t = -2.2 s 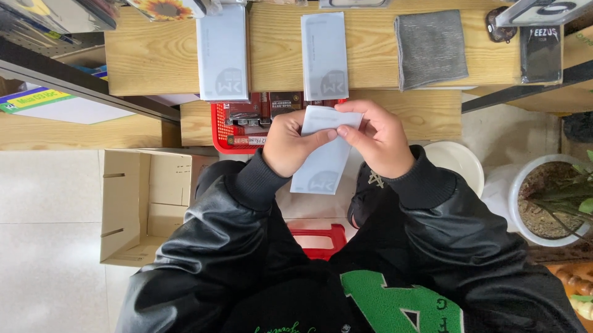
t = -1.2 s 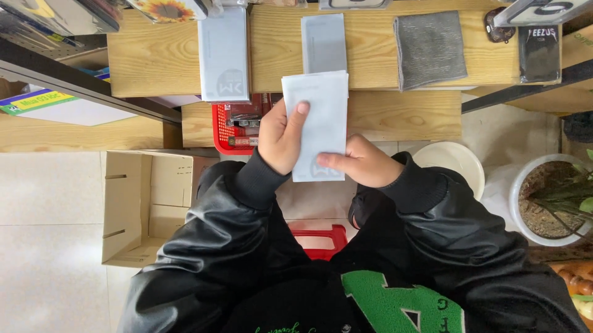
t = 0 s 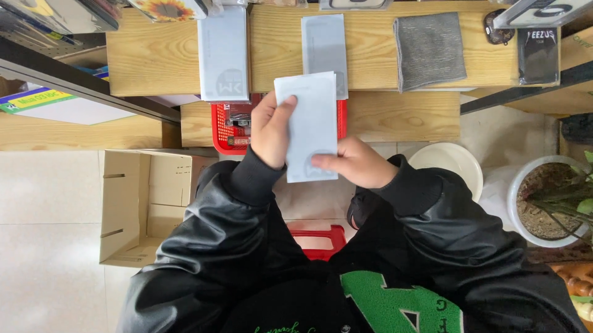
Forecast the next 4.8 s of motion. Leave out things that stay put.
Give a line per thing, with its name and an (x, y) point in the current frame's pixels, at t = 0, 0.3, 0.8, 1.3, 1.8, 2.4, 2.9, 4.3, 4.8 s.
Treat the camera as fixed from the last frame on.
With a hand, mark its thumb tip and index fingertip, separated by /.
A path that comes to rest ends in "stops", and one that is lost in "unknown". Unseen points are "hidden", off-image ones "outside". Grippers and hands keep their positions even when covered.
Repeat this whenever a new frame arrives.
white paper sleeve with grey logo: (309, 127) (310, 127) (259, 59) (221, 53) stops
white paper sleeve with grey logo: (324, 56) (324, 56) (324, 56) (324, 56) (324, 56) (324, 56) (326, 60) (326, 99) (255, 124)
left hand: (290, 93)/(296, 105) (270, 82)/(279, 80) (252, 82)/(253, 61) (229, 73)/(213, 53) (233, 76)/(215, 56) (313, 103)/(300, 101) (318, 94)/(308, 98) (310, 124)/(298, 109) (225, 97)/(271, 79)
right hand: (307, 153)/(307, 167) (309, 153)/(307, 163) (318, 152)/(317, 159) (312, 169)/(310, 161) (314, 174)/(309, 160) (319, 158)/(316, 157) (322, 160)/(322, 156) (333, 119)/(331, 129) (320, 124)/(319, 103)

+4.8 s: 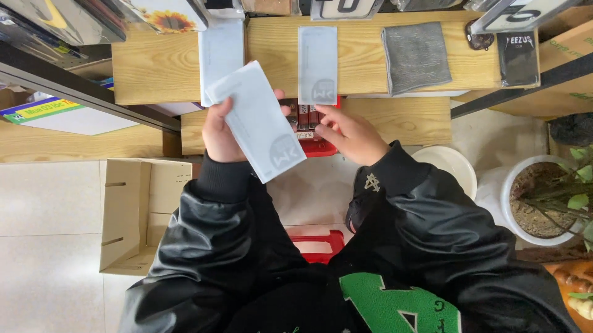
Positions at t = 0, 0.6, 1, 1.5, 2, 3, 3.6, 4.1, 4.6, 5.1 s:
white paper sleeve with grey logo: (257, 121) (274, 135) (297, 147) (311, 153) (308, 157) (342, 206) (332, 201) (332, 185) (319, 168) (307, 159)
black glass screen protector with eagle print: hidden hidden hidden (310, 105) (308, 99) (369, 165) (384, 144) (339, 184) (324, 166) (313, 155)
left hand: (228, 99)/(270, 83) (232, 102)/(293, 94) (269, 112)/(320, 112) (289, 128)/(344, 138) (288, 128)/(336, 138) (344, 190)/(375, 205) (332, 163)/(373, 178) (320, 147)/(366, 163) (301, 134)/(342, 135) (284, 127)/(318, 117)
right hand: (317, 126)/(315, 107) (317, 130)/(319, 111) (314, 172)/(310, 183) (318, 184)/(317, 189) (325, 178)/(321, 175) (412, 143)/(376, 120) (448, 97)/(407, 85) (379, 126)/(344, 129) (348, 155)/(343, 108) (330, 183)/(311, 144)

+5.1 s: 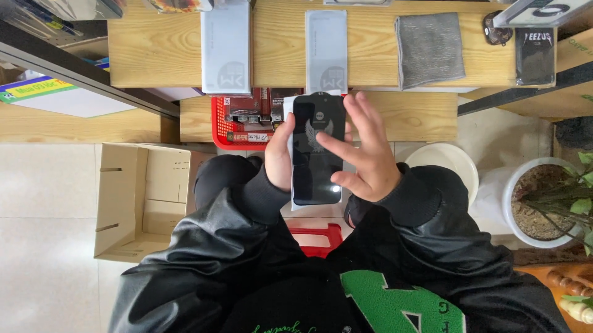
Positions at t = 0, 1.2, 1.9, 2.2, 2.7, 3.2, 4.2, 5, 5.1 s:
white paper sleeve with grey logo: (312, 153) (320, 165) (292, 144) (306, 151) (321, 165) (292, 144) (321, 165) stops
black glass screen protector with eagle print: (318, 149) (328, 164) (301, 136) (311, 145) (327, 165) (300, 136) (327, 163) stops
left hand: (288, 118)/(324, 109) (299, 131)/(326, 122) (261, 98)/(323, 97) (275, 99)/(327, 102) (306, 134)/(334, 128) (263, 102)/(322, 100) (309, 125)/(339, 124) (311, 131)/(343, 124) (307, 134)/(344, 128)
right hand: (335, 180)/(317, 137) (341, 177)/(323, 138) (313, 231)/(288, 199) (313, 224)/(288, 190) (352, 162)/(337, 116) (316, 231)/(289, 194) (328, 195)/(306, 157) (354, 153)/(351, 99) (355, 151)/(354, 96)

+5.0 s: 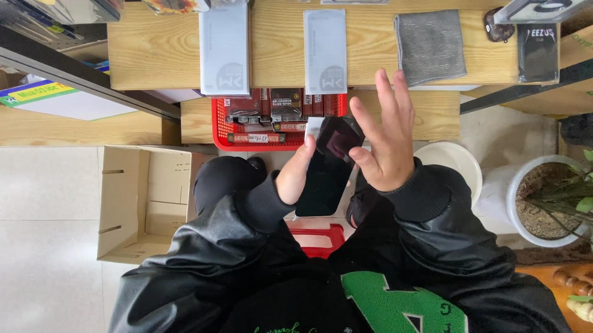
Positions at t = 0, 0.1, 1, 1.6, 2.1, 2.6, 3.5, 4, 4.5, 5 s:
white paper sleeve with grey logo: (322, 166) (320, 167) (296, 141) (267, 122) (274, 123) (276, 129) (271, 130) (273, 132) (280, 138) (311, 150)
black glass screen protector with eagle print: (329, 166) (327, 165) (302, 136) (272, 119) (277, 117) (280, 118) (271, 118) (282, 119) (295, 124) (327, 161)
left hand: (309, 132)/(342, 124) (305, 135)/(343, 129) (267, 105)/(301, 101) (232, 92)/(287, 76) (232, 91)/(265, 69) (236, 100)/(251, 67) (223, 96)/(243, 69) (243, 95)/(250, 71) (275, 104)/(270, 72) (324, 174)/(326, 97)
right hand: (352, 153)/(349, 99) (354, 152)/(352, 96) (341, 192)/(325, 130) (333, 209)/(308, 157) (327, 221)/(299, 178) (331, 211)/(306, 171) (343, 195)/(319, 152) (340, 208)/(311, 169) (333, 222)/(304, 183) (344, 200)/(318, 161)

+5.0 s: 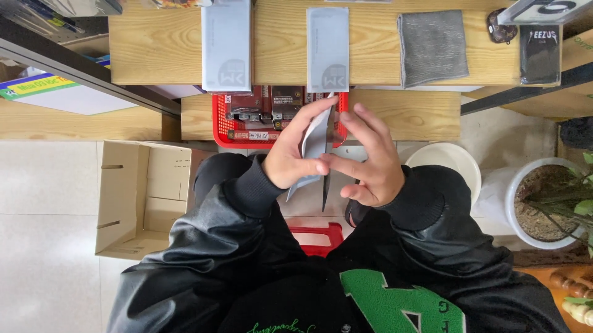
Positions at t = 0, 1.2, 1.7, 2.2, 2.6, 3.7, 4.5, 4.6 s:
white paper sleeve with grey logo: (312, 148) (332, 143) (319, 135) (307, 131) stops
black glass screen protector with eagle print: (329, 159) (350, 143) (355, 148) (369, 148) (371, 148) (372, 143) stops
left hand: (326, 172)/(329, 95) (357, 169)/(340, 98) (335, 149)/(321, 89) (316, 133)/(307, 82) (326, 129)/(314, 83) (321, 123)/(307, 80) (321, 121)/(307, 80) (316, 120)/(306, 80)
right hand: (345, 198)/(320, 159) (339, 168)/(354, 104) (370, 147)/(358, 96) (415, 120)/(349, 109) (422, 127)/(351, 114) (412, 137)/(353, 115) (421, 115)/(354, 106) (420, 111)/(353, 108)

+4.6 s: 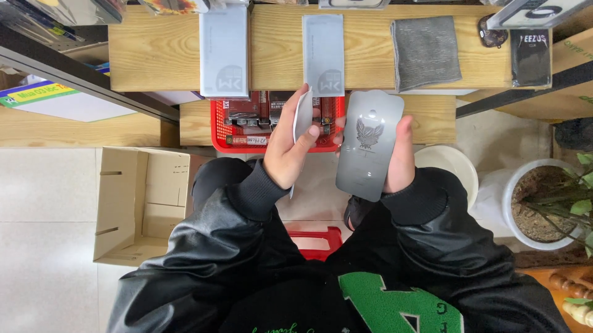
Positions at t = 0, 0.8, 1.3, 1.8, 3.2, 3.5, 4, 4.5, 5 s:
white paper sleeve with grey logo: (302, 132) (324, 142) (323, 140) (320, 164) (320, 146) (321, 151) (325, 148) (318, 165) (322, 168)
black glass screen protector with eagle print: (369, 145) (374, 143) (372, 146) (384, 140) (392, 119) (381, 124) (355, 129) (325, 128) hidden
left hand: (311, 123)/(301, 84) (321, 132)/(321, 139) (325, 139)/(326, 139) (324, 134)/(335, 128) (326, 142)/(331, 139) (331, 145)/(334, 141) (331, 142)/(335, 144) (323, 132)/(324, 138) (324, 133)/(327, 136)
right hand: (413, 113)/(348, 112) (397, 165)/(383, 99) (396, 156)/(388, 94) (425, 136)/(416, 80) (433, 98)/(425, 91) (417, 103)/(426, 93) (379, 124)/(394, 92) (333, 149)/(331, 120) (335, 150)/(336, 131)

